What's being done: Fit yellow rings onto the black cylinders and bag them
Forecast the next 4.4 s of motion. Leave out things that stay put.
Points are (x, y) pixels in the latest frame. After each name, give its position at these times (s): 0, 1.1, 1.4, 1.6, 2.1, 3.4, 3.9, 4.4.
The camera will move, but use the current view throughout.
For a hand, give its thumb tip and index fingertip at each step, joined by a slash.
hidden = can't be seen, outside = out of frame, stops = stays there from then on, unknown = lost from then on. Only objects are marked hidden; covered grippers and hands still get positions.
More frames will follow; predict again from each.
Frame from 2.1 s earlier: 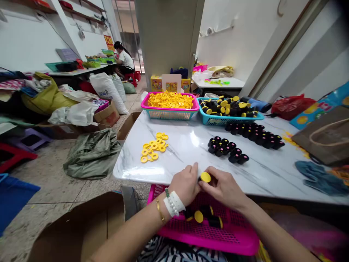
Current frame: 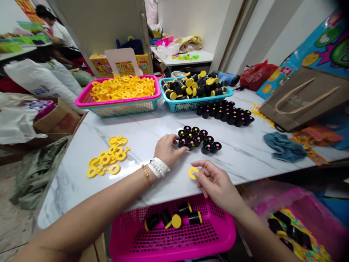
yellow plastic ring: (193, 172) (180, 167) (179, 168) (179, 171) (180, 172) (181, 167) (178, 170) hidden
black plastic cylinder: (182, 143) (174, 165) (172, 172) (174, 176) hidden (180, 174) hidden hidden
right hand: (195, 172)/(192, 166) (181, 165)/(182, 165) (182, 167)/(182, 164) (180, 167)/(180, 166) (179, 168)/(181, 169) (188, 168)/(185, 163) (175, 168)/(182, 167) (313, 215)/(308, 219)

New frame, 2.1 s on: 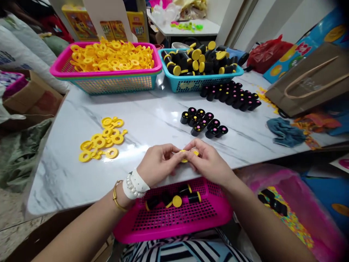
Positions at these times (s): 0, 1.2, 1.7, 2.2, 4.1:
left hand: (187, 153)/(186, 159) (188, 159)/(185, 145) unknown
right hand: (184, 152)/(186, 153) (195, 152)/(191, 147) (180, 152)/(187, 151) (301, 193)/(296, 196) (204, 199)/(195, 186)

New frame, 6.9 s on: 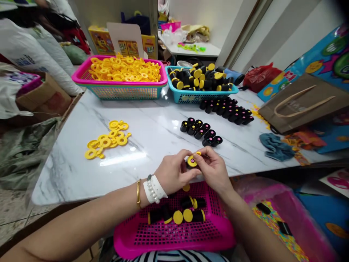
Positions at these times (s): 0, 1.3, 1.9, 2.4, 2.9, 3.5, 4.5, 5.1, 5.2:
yellow plastic ring: hidden (94, 152) (191, 161) (203, 166) (185, 166) (176, 162) (178, 162) (177, 164) (178, 165)
black plastic cylinder: (184, 126) (184, 126) (184, 126) (182, 125) (175, 163) (171, 165) stops
left hand: (198, 167)/(193, 157) (109, 152)/(103, 141) (186, 171)/(187, 164) (182, 130)/(180, 121) (176, 170)/(177, 161) (179, 166)/(178, 167) (179, 168)/(182, 160) (181, 171)/(180, 168) (185, 175)/(180, 167)
right hand: (193, 154)/(196, 158) (187, 194)/(187, 194) (190, 162)/(185, 167) (204, 164)/(196, 162) (187, 164)/(184, 161) (174, 160)/(181, 162) (178, 155)/(177, 155) (174, 161)/(172, 156) (175, 164)/(172, 160)

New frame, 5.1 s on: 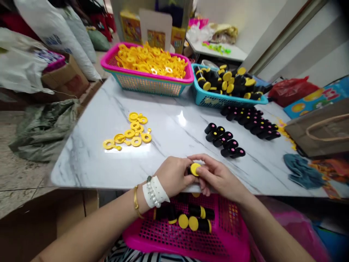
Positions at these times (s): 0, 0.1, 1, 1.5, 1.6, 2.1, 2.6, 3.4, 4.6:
yellow plastic ring: hidden hidden hidden (185, 197) (203, 197) (227, 188) (226, 177) (200, 164) (201, 163)
black plastic cylinder: hidden hidden (216, 136) (216, 136) (216, 136) (215, 134) (201, 151) (193, 164) (195, 167)
left hand: (199, 179)/(197, 175) (204, 184)/(197, 173) (152, 168)/(147, 153) (179, 205)/(188, 200) (195, 207)/(204, 204) (211, 140)/(216, 129) (199, 155)/(205, 148) (197, 171)/(196, 167) (204, 172)/(202, 165)
right hand: (195, 167)/(190, 160) (197, 171)/(191, 164) (203, 196)/(196, 193) (200, 184)/(195, 182) (206, 184)/(198, 183) (233, 179)/(227, 184) (232, 175)/(226, 173) (205, 159)/(208, 163) (216, 160)/(210, 158)

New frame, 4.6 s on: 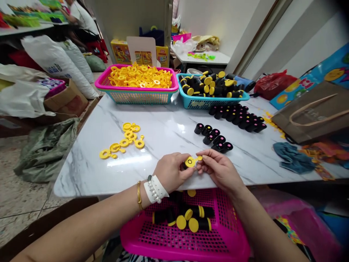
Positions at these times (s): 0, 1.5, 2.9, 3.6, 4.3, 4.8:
black plastic cylinder: (199, 129) (199, 129) (175, 162) (175, 167) (174, 166) hidden
left hand: (194, 169)/(192, 163) (178, 167)/(180, 171) (185, 170)/(182, 164) (181, 164)/(182, 152) (182, 170)/(182, 170) (139, 143)/(136, 135)
right hand: (202, 156)/(198, 155) (191, 169)/(187, 156) (177, 156)/(184, 159) (179, 157)/(183, 161) (175, 165)/(177, 159) (189, 208)/(186, 200)

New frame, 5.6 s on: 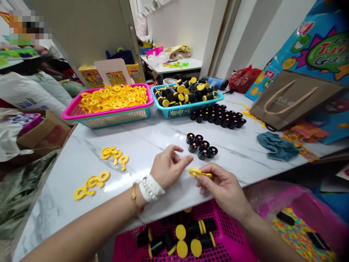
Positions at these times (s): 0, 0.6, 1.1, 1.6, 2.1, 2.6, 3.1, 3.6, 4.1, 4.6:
yellow plastic ring: (195, 172) (202, 180) (179, 181) (182, 182) (180, 181) (180, 182) (181, 186) (185, 231) hidden hidden
black plastic cylinder: (193, 148) (183, 169) (175, 183) (175, 183) (175, 184) (175, 185) (175, 185) (179, 235) hidden hidden
yellow plastic ring: hidden hidden hidden hidden hidden hidden hidden hidden (116, 175) (222, 171)
left hand: (193, 159)/(185, 155) (183, 173)/(182, 166) (179, 188)/(179, 181) (181, 177)/(180, 181) (185, 189)/(186, 182) (186, 191)/(188, 182) (183, 196)/(180, 193) (187, 241)/(178, 216) (123, 177)/(120, 170) (204, 165)/(193, 152)
right hand: (197, 176)/(198, 178) (204, 181)/(203, 181) (177, 178)/(183, 177) (179, 176)/(185, 176) (183, 172)/(182, 172) (176, 179)/(180, 175) (176, 185)/(178, 179) (182, 239)/(183, 229) (183, 222)/(183, 219) (222, 173)/(221, 174)

